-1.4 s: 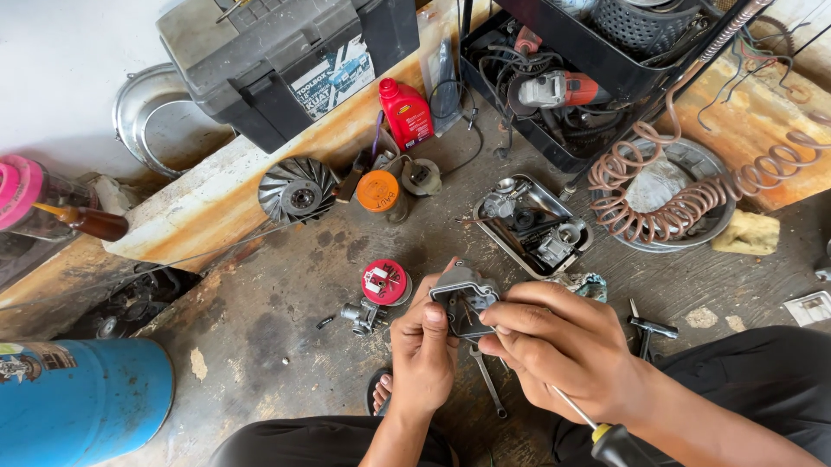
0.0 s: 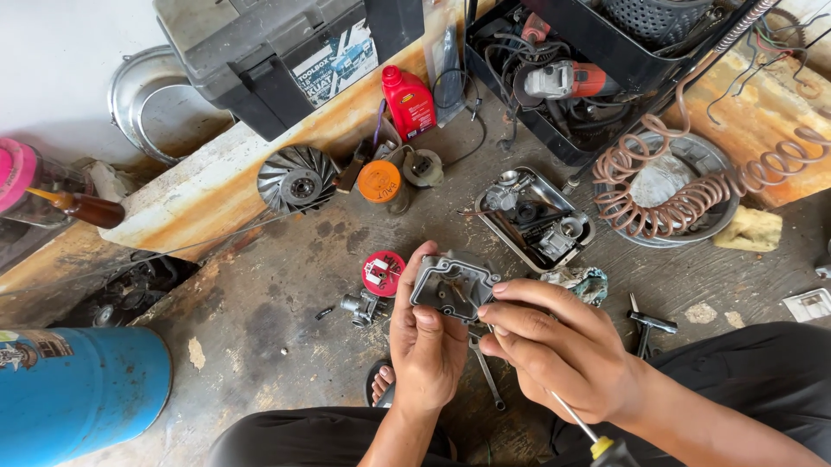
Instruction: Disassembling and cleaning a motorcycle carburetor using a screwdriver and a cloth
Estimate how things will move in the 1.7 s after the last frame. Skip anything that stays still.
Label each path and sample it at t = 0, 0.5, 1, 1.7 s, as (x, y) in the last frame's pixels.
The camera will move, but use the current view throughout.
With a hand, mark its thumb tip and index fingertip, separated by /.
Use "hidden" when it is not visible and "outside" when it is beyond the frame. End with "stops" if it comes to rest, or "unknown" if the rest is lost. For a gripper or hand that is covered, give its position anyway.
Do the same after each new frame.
right hand: (485, 341)/(498, 335) (484, 339)/(502, 334) (479, 341)/(498, 331) (483, 334)/(516, 344)

